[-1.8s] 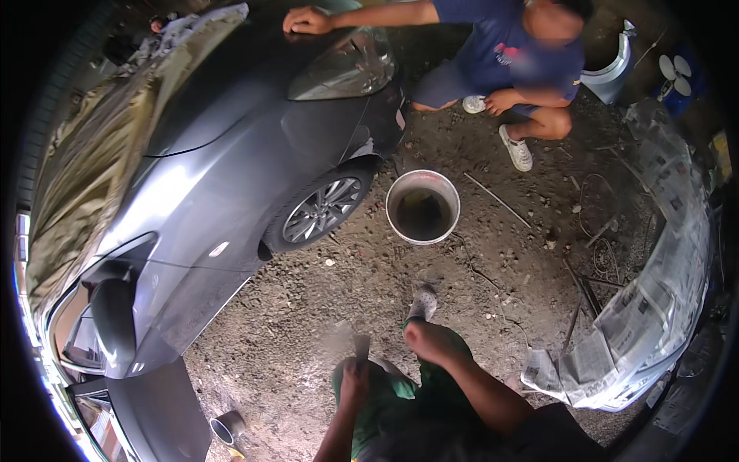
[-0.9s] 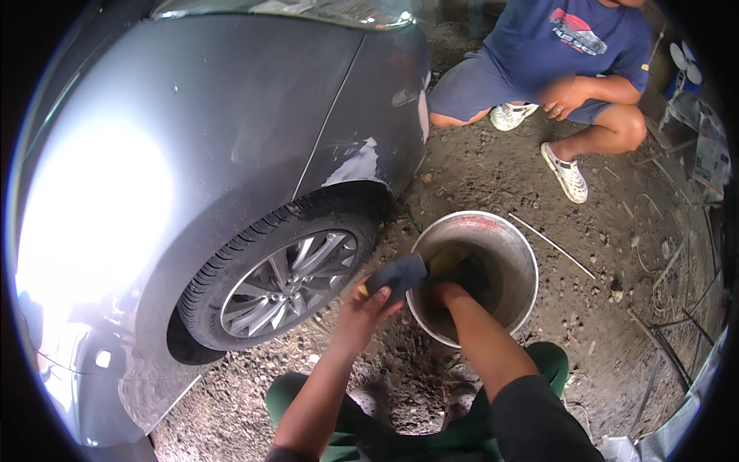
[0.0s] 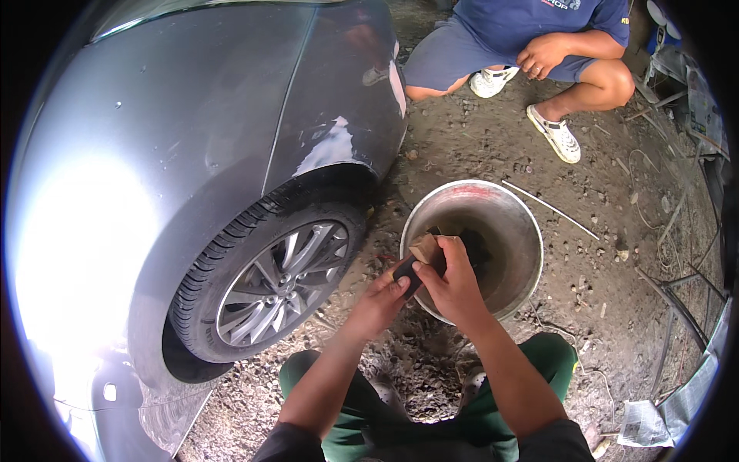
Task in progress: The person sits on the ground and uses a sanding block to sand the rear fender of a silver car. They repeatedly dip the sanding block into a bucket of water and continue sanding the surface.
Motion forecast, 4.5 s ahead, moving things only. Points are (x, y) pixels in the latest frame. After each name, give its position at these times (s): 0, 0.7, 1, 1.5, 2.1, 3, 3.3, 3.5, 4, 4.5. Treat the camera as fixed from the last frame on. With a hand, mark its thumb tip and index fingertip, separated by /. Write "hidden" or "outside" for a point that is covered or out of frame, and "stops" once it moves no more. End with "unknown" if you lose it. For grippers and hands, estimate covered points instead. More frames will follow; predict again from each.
dark sandpaper sheet with yellow backing: (410, 275) (420, 232) (418, 232) (415, 248) (396, 248) (462, 199) (360, 164) (424, 180) (414, 171) (395, 154)
small brown sanding block: (426, 249) (416, 259) (412, 260) (390, 258) hidden hidden hidden hidden hidden hidden
left hand: (404, 277)/(417, 258) (400, 271)/(408, 248) (396, 272)/(405, 246) (390, 270)/(395, 251) (401, 270)/(398, 250) (418, 203)/(411, 210) (283, 131)/(290, 127) (261, 125)/(268, 116) (286, 126)/(301, 122) (341, 150)/(338, 136)
right hand: (417, 266)/(431, 240) (412, 275)/(423, 245) (409, 280)/(419, 250) (411, 273)/(425, 234) (411, 276)/(415, 244) (460, 209)/(460, 201) (352, 176)/(368, 163) (417, 184)/(429, 176) (439, 247)/(442, 239) (414, 162)/(425, 168)

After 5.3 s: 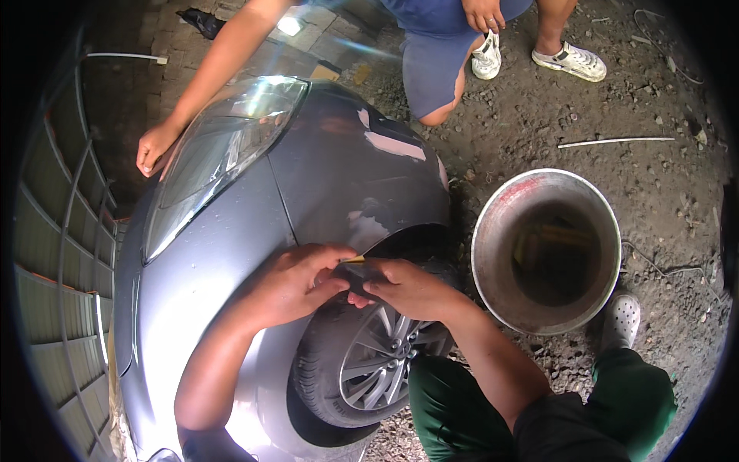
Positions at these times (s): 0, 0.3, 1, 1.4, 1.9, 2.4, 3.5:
dark sandpaper sheet with yellow backing: (356, 271) (404, 251) (412, 257) (395, 247) stops
left hand: (341, 280)/(351, 262) (321, 247)/(329, 216) (313, 244)/(324, 218) stops
right hand: (355, 287)/(343, 278) (391, 247)/(387, 251) (416, 226)/(406, 244) (403, 222)/(394, 241) (407, 221)/(396, 237) (405, 222)/(390, 238) (396, 227)/(382, 242)

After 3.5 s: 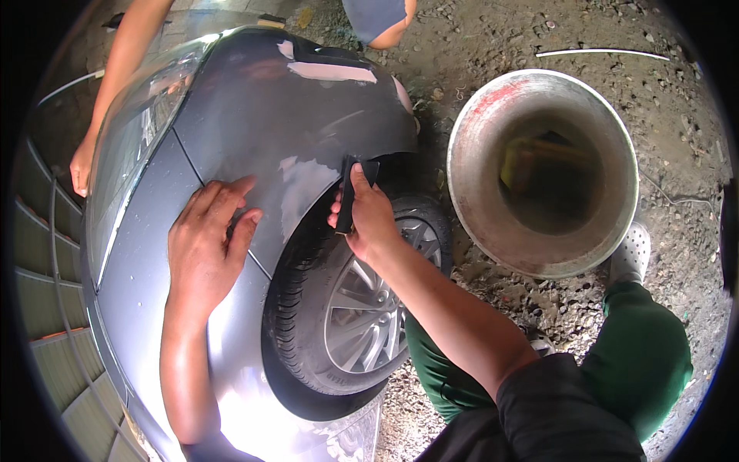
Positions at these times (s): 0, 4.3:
left hand: (247, 213)/(248, 182) (248, 201)/(245, 163)
right hand: (350, 166)/(339, 187) (542, 160)/(549, 155)

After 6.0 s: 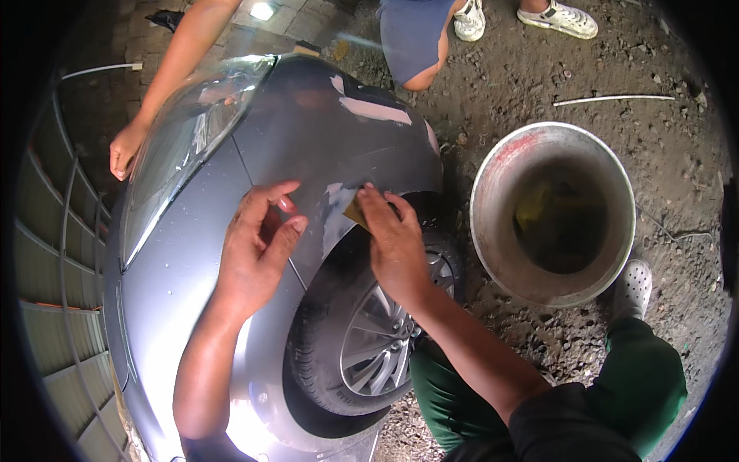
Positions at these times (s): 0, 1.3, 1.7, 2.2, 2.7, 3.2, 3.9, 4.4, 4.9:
dark sandpaper sheet with yellow backing: (359, 210) (336, 219) (342, 229) (352, 208) (392, 189) (352, 221) (350, 224) (358, 219) (353, 218)
left hand: (293, 222)/(294, 188) (300, 230)/(305, 199) (299, 228)/(307, 199) (301, 225)/(310, 197) (291, 227)/(308, 202) (290, 227)/(309, 200) (301, 231)/(314, 207) stops
right hand: (380, 233)/(363, 194) (365, 238)/(355, 200) (365, 253)/(355, 211) (372, 238)/(362, 194) (387, 213)/(398, 182) (342, 243)/(366, 202) (347, 248)/(355, 209) (359, 243)/(366, 205) (349, 241)/(362, 203)

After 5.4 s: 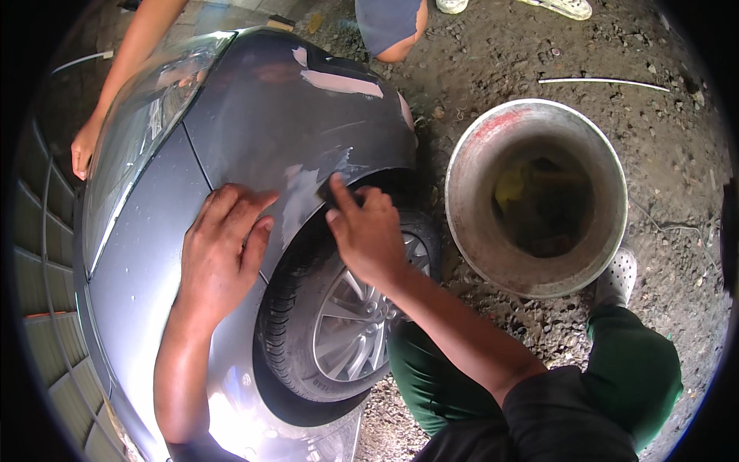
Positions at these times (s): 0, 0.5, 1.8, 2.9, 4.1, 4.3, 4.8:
dark sandpaper sheet with yellow backing: (330, 194) (326, 208) (513, 185) (305, 173) (304, 247) stops
left hand: (260, 222)/(270, 197) (258, 223)/(266, 200) (269, 210)/(272, 178) (263, 223)/(271, 207) (256, 234)/(267, 180) (249, 236)/(269, 179) (246, 238)/(269, 180)
right hand: (328, 220)/(333, 181) (334, 226)/(336, 185) (524, 194)/(526, 200) (287, 138)/(262, 118) (282, 246)/(291, 256) (287, 234)/(296, 240) (286, 243)/(292, 252)

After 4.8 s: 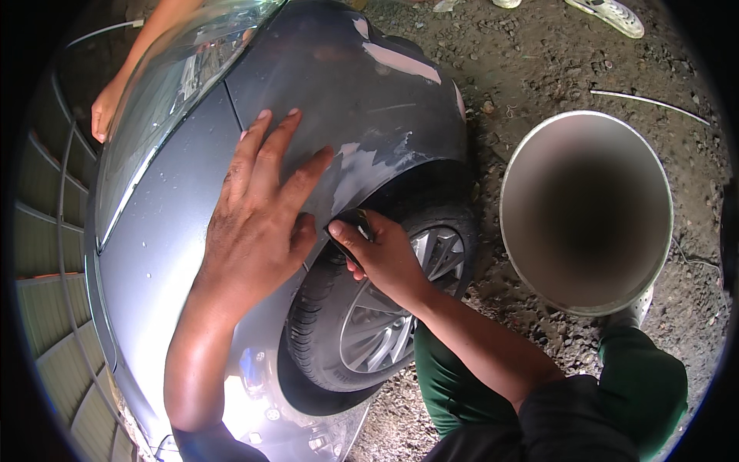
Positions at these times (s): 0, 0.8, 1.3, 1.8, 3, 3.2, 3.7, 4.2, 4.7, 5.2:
dark sandpaper sheet with yellow backing: (349, 231) (358, 219) (353, 221) (394, 217) (359, 246) (367, 224) (378, 212) hidden hidden hidden
right hand: (329, 227)/(334, 237) (340, 207)/(342, 220) (336, 211)/(337, 229) (377, 197)/(369, 204) (329, 228)/(331, 236) (334, 218)/(337, 227) (351, 196)/(350, 206) (332, 282)/(339, 227) (423, 226)/(434, 199) (560, 200)/(560, 198)

